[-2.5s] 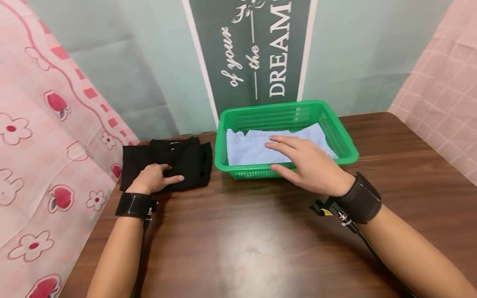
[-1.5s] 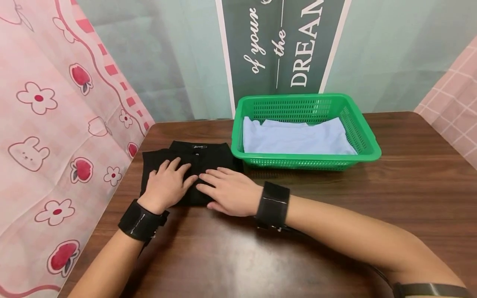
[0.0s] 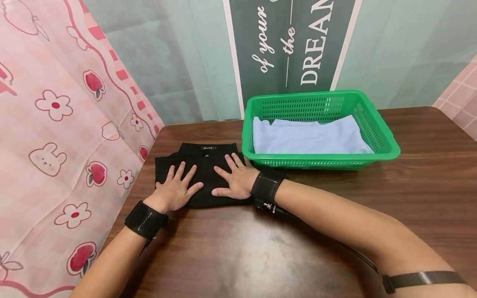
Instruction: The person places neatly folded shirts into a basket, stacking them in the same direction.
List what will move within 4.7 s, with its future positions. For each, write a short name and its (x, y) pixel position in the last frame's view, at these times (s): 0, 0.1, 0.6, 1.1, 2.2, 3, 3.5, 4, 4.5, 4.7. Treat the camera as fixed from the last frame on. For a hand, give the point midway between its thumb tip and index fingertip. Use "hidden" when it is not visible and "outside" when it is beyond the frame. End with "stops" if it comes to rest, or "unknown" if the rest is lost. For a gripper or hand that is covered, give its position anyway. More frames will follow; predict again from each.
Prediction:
folded black polo shirt: (203, 176) (203, 176) (203, 176) (203, 176) (206, 178) (213, 191) (219, 201) (227, 208) (233, 217) (236, 221)
right hand: (217, 180) (217, 181) (207, 186) unknown

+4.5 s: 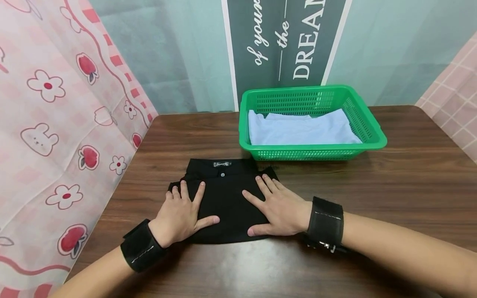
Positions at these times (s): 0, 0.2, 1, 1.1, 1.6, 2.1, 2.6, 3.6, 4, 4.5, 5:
folded black polo shirt: (224, 203) (227, 207) (254, 213) (259, 212) (279, 209) (284, 208) (286, 207) (286, 207) (286, 207) (286, 207) (287, 202)
left hand: (213, 202) (216, 206) (242, 213) (246, 213) (265, 211) (271, 209) (277, 222) (267, 228) (268, 226) (278, 219) (274, 213)

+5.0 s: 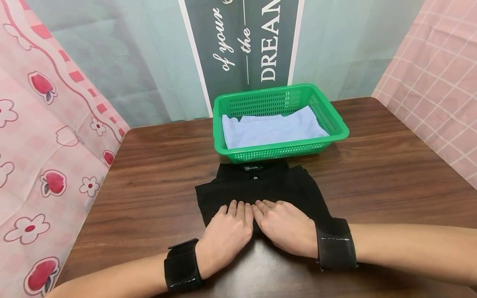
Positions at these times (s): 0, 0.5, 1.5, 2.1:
left hand: (252, 213) (239, 208) (238, 215) unknown
right hand: (264, 215) (282, 207) (308, 204) unknown

